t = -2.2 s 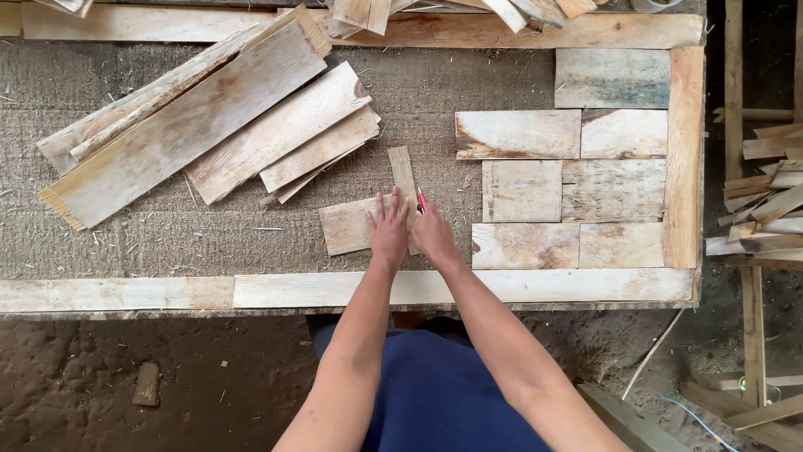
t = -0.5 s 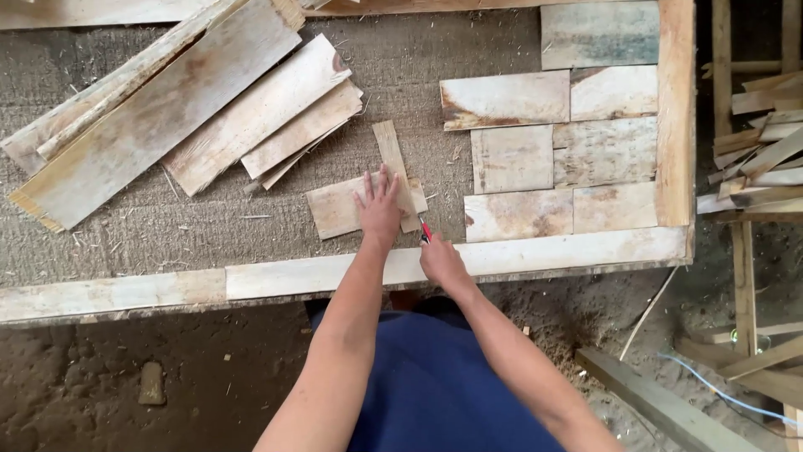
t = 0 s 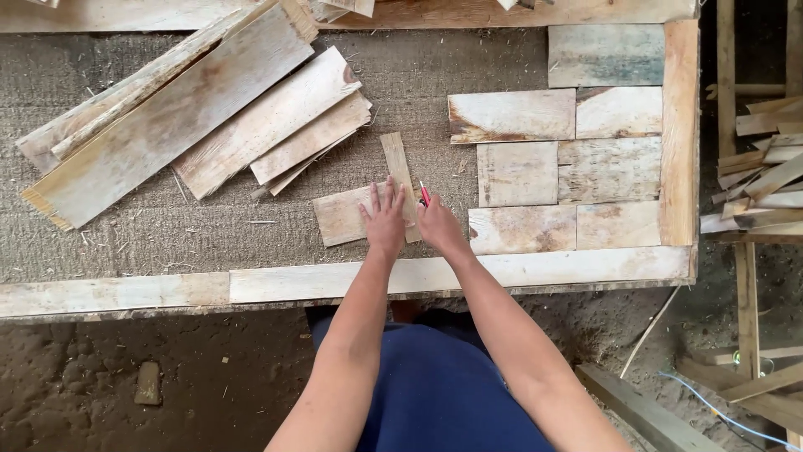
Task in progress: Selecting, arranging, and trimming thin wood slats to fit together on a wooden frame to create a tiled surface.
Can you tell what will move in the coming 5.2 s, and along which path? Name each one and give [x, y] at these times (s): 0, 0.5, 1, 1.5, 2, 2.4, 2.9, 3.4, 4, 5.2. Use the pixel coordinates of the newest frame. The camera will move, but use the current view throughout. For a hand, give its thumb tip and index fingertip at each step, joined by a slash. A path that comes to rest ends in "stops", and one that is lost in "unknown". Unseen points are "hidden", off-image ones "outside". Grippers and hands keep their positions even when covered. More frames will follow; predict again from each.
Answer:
red utility knife: [425, 196] [417, 189] [424, 226] [431, 242] [418, 189] [416, 190] [423, 222] [429, 240] [419, 191] [426, 235]
right hand: [418, 205]/[428, 209] [411, 201]/[422, 203] [419, 235]/[430, 240] [429, 250]/[436, 256] [413, 201]/[422, 203] [411, 199]/[422, 202] [419, 230]/[429, 234] [425, 251]/[435, 257] [413, 202]/[422, 204] [421, 247]/[432, 251]

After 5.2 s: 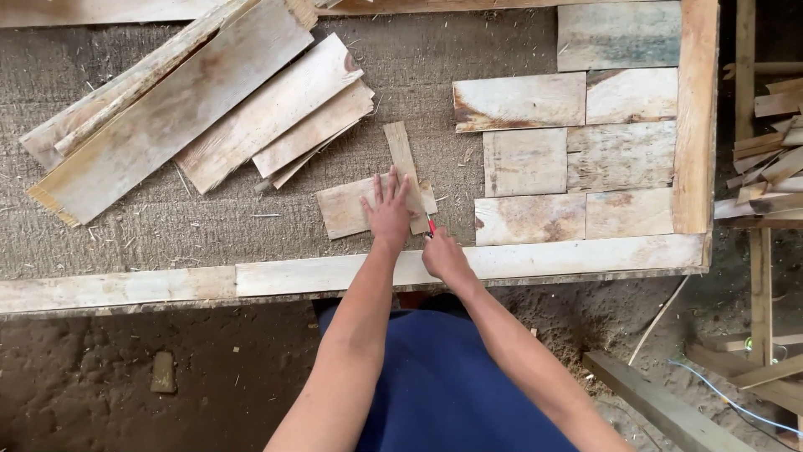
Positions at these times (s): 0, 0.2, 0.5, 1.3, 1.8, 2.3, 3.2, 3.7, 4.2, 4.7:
red utility knife: [432, 227] [433, 229] [437, 229] [452, 187] [430, 179] [432, 186] [435, 185] [435, 182] [422, 181] [395, 178]
narrow wooden guide strip: [406, 177] [406, 177] [406, 177] [413, 163] [412, 152] stops
left hand: [417, 214]/[407, 177] [416, 214]/[407, 176] [416, 211]/[407, 175] [404, 229]/[393, 175] [388, 237]/[391, 184] [391, 232]/[380, 180] [407, 231]/[400, 172] [369, 188]/[377, 165] [376, 184]/[377, 171] [371, 184]/[372, 179]
right hand: [427, 239]/[437, 243] [429, 240]/[439, 243] [431, 238]/[445, 241] [434, 207]/[450, 198] [403, 197]/[416, 194] [412, 191]/[425, 201] [413, 184]/[417, 181] [412, 186]/[417, 180] [410, 190]/[414, 197] [388, 186]/[398, 190]

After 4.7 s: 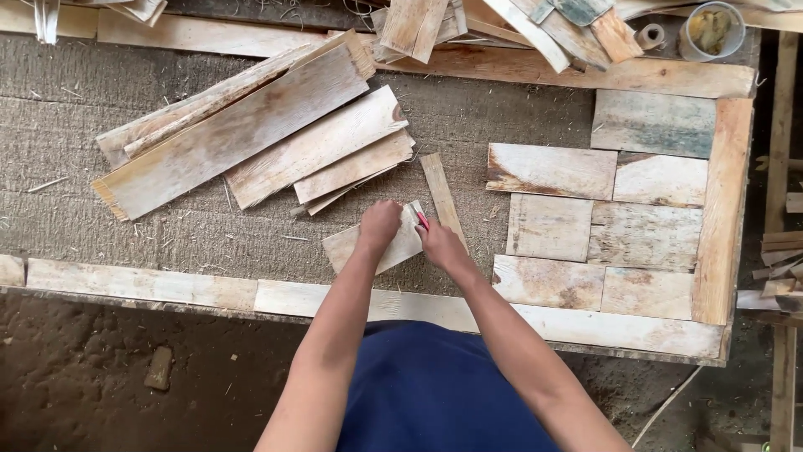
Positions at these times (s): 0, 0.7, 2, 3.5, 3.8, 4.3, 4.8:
red utility knife: [423, 222] [419, 218] [427, 241] [453, 197] [421, 219] [425, 217] [424, 231]
short rectangular wood slat: [373, 242] [373, 242] [374, 243] [365, 262] [357, 263] [349, 258] [349, 244]
small wood offcut: hidden [418, 215] [418, 215] [426, 196] [382, 153] stops
left hand: [397, 222]/[399, 217] [399, 224]/[402, 218] [403, 211]/[403, 215] [398, 248]/[404, 230] [388, 248]/[395, 231] [383, 246]/[391, 229] [371, 226]/[378, 208]
right hand: [415, 229]/[423, 234] [411, 228]/[422, 231] [420, 250]/[433, 257] [433, 190]/[438, 197] [396, 225]/[404, 218] [400, 223]/[406, 218] [399, 233]/[408, 230]

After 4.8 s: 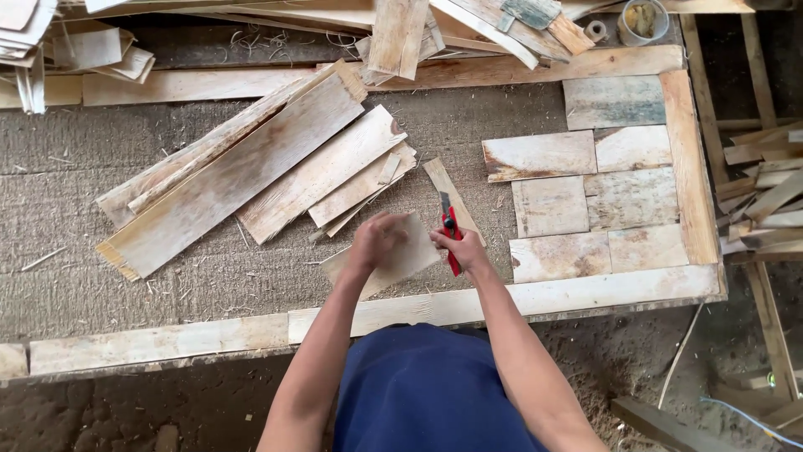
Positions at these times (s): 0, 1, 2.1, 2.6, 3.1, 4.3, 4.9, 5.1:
red utility knife: [450, 230] [471, 229] [403, 246] [456, 228] [475, 253] [534, 255] stops
narrow wooden guide strip: [455, 206] [453, 201] [357, 191] stops
short rectangular wood slat: [383, 256] [333, 257] [335, 242] [385, 222] [408, 254] [467, 266] stops
left hand: [400, 235]/[404, 217] [312, 207]/[349, 196] [323, 197]/[353, 189] [296, 205]/[338, 201] [367, 250]/[362, 236] [428, 274]/[416, 261] stops
right hand: [428, 236]/[434, 233] [454, 242]/[472, 229] [382, 241]/[390, 252] [424, 226]/[438, 229] [450, 251]/[459, 251] [517, 262]/[518, 256] stops

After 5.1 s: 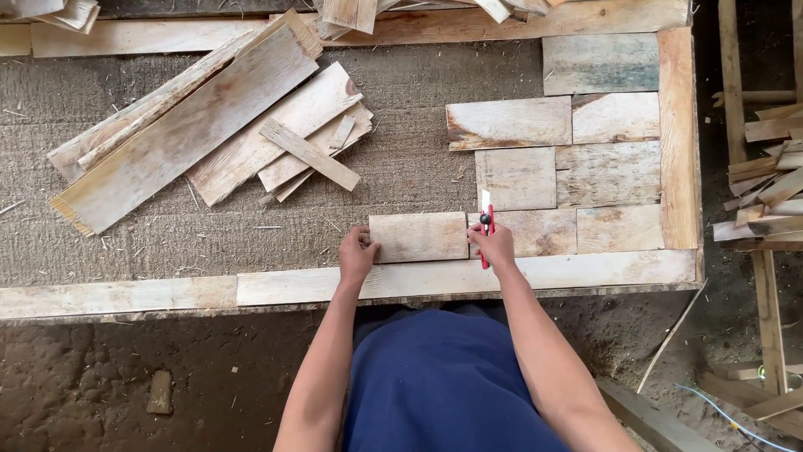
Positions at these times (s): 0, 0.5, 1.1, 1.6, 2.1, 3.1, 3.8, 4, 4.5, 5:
red utility knife: [486, 226] [498, 215] [506, 212] [504, 207] [518, 202] [500, 204] [481, 229] stops
short rectangular wood slat: [418, 237] [433, 204] [443, 188] [441, 184] [452, 181] [433, 202] [418, 239] stops
left hand: [379, 248]/[370, 232] [388, 263]/[375, 260] [366, 249]/[362, 251] [380, 260]/[374, 259] [430, 219]/[427, 219] [374, 194]/[374, 186] [374, 246]/[366, 231] [376, 247]/[368, 232] stops
right hand: [466, 234]/[471, 229] [476, 215]/[481, 213] [486, 207]/[492, 207] [485, 202]/[491, 202] [495, 197]/[502, 197] [478, 205]/[485, 204] [466, 236]/[468, 231] [468, 240]/[469, 233] stops

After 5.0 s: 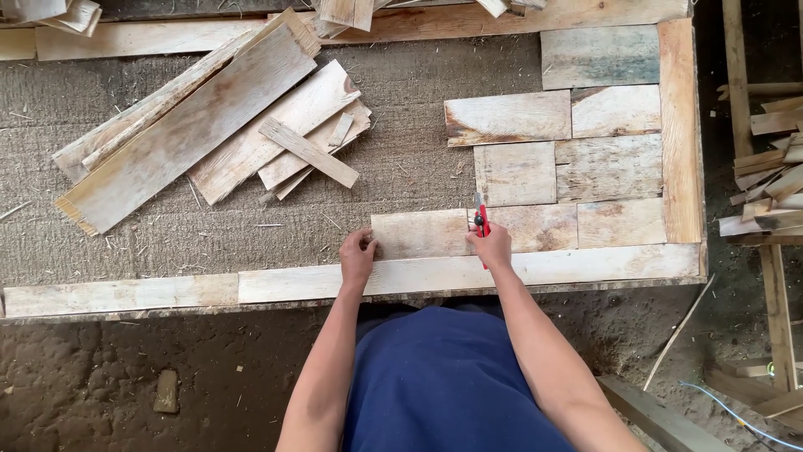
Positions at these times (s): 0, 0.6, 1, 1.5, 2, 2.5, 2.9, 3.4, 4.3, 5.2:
red utility knife: [482, 225] [481, 224] [479, 221] [483, 223] [466, 209] [393, 207] [320, 265] [275, 283] [21, 174] outside
narrow wooden guide strip: [310, 153] [310, 153] [310, 153] [310, 153] [310, 153] [310, 153] [310, 153] [310, 153] [281, 159] hidden
left hand: [377, 243]/[371, 231] [376, 243]/[371, 231] [375, 243]/[370, 230] [368, 235]/[368, 233] [357, 240]/[362, 236] [316, 240]/[319, 234] [327, 276]/[328, 251] [284, 282]/[276, 280] [25, 181]/[21, 181] [18, 175]/outside
right hand: [469, 235]/[471, 229] [467, 236]/[470, 232] [467, 235]/[469, 231] [468, 234]/[472, 231] [451, 214]/[453, 223] [377, 205]/[382, 212] [311, 272]/[312, 270] [296, 250]/[299, 255] [258, 168]/[288, 153] outside

